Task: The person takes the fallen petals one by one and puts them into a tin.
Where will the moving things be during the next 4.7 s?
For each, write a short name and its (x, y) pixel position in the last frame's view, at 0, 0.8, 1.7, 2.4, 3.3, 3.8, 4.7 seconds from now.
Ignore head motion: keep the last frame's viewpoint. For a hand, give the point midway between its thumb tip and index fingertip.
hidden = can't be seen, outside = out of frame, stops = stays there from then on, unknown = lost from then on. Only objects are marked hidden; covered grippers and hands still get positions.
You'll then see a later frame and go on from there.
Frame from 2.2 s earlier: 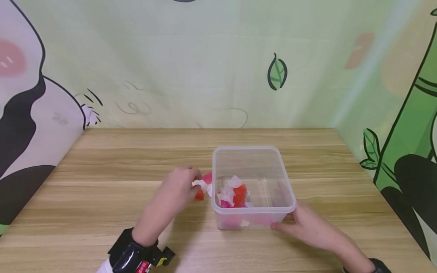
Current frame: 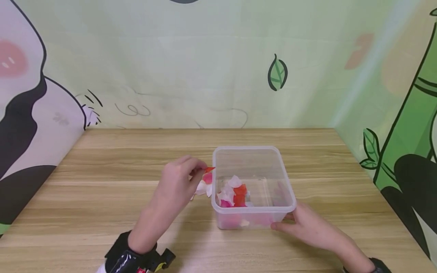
orange-red petal: (209, 169) (228, 183) (229, 189) hidden hidden hidden hidden
left hand: (205, 167) (221, 178) (224, 183) (215, 172) (191, 185) (187, 189) (184, 185)

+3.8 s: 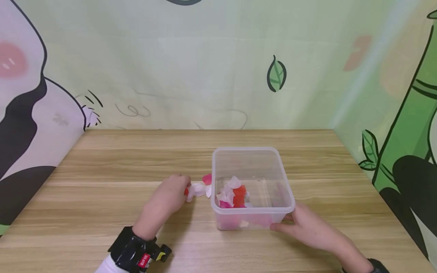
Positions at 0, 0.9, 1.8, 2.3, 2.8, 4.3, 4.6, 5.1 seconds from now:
red petal: (186, 191) (186, 187) (206, 173) (226, 186) (226, 189) (223, 204) stops
left hand: (187, 189) (184, 185) (205, 170) (224, 182) (226, 182) (184, 189) stops

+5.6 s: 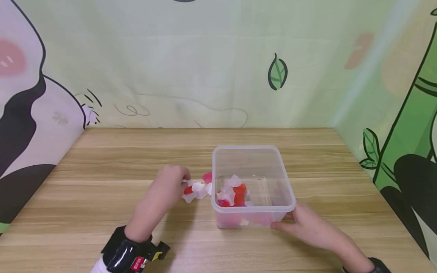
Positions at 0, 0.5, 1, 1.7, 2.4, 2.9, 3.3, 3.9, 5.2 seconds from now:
white petal: (186, 181) (199, 174) (220, 179) (223, 186) (221, 198) stops
left hand: (188, 179) (199, 172) (218, 178) (223, 182) (204, 170) (195, 183) (191, 192) (191, 193) (185, 185)

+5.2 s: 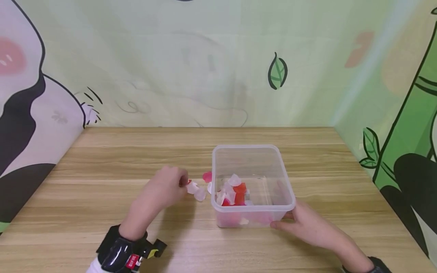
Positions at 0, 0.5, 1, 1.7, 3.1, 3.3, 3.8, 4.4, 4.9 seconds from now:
pinkish-white petal: (192, 187) (190, 182) (205, 169) (224, 181) (225, 199) stops
pale pink petal: (200, 195) (200, 195) (200, 195) hidden hidden hidden (205, 191) (202, 184) (204, 175)
round orange-red petal: (188, 182) (189, 200) stops
left hand: (185, 184) (186, 181) (200, 169) (217, 179) (204, 192) (201, 194) (199, 195) (200, 185) (201, 178)

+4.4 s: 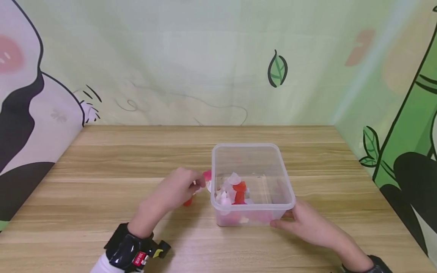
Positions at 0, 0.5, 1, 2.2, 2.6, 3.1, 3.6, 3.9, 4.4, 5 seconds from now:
pale pink petal: (202, 183) (204, 174) (212, 166) (227, 187) hidden hidden hidden hidden hidden hidden
round orange-red petal: (188, 202) (188, 202) (188, 202) (188, 202) (188, 202) (188, 202) (188, 202) (188, 202) (189, 201) (194, 190)
left hand: (200, 184) (201, 177) (209, 168) (223, 182) (209, 171) (198, 176) (188, 189) (189, 192) (191, 191) (195, 182)

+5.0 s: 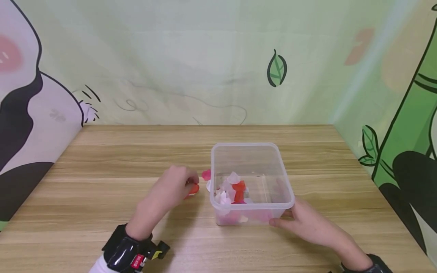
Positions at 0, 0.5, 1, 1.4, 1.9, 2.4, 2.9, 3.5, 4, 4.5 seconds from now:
round orange-red petal: (193, 190) (201, 170) (220, 175) (229, 188) (223, 201) stops
left hand: (194, 182) (200, 166) (218, 171) (227, 180) (221, 175) (201, 171) (188, 185) (185, 188) (185, 190) (183, 187)

